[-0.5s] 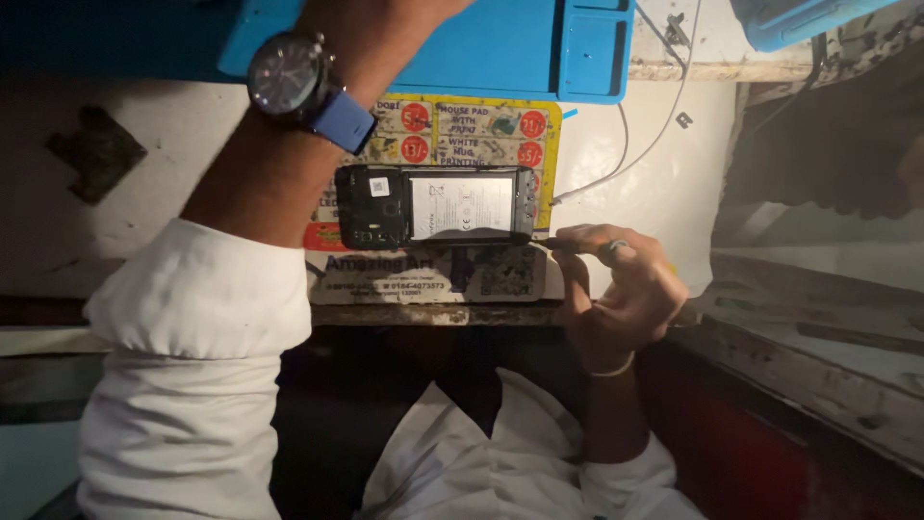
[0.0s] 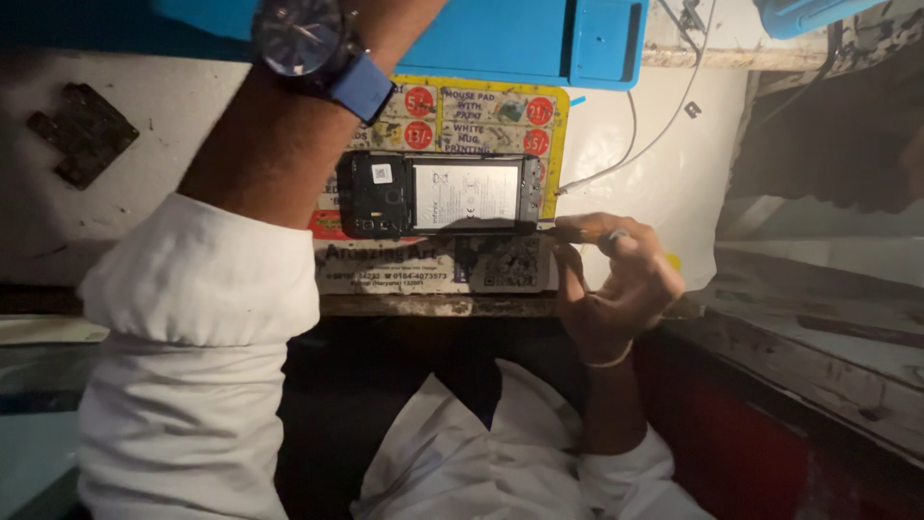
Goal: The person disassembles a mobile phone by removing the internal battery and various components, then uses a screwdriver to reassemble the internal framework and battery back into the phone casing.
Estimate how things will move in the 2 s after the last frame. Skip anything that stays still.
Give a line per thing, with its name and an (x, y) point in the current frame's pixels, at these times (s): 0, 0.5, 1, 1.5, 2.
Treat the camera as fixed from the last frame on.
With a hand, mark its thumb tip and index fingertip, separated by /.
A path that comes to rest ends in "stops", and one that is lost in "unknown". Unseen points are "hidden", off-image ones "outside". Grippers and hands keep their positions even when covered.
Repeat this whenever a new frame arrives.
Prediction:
orange and black precision screwdriver: (586, 235) (580, 234) (566, 230) (603, 258) (579, 260)
right hand: (555, 240)/(627, 243) (553, 240)/(626, 238) (545, 239)/(628, 221) (571, 271)/(687, 246) (552, 276)/(654, 249)

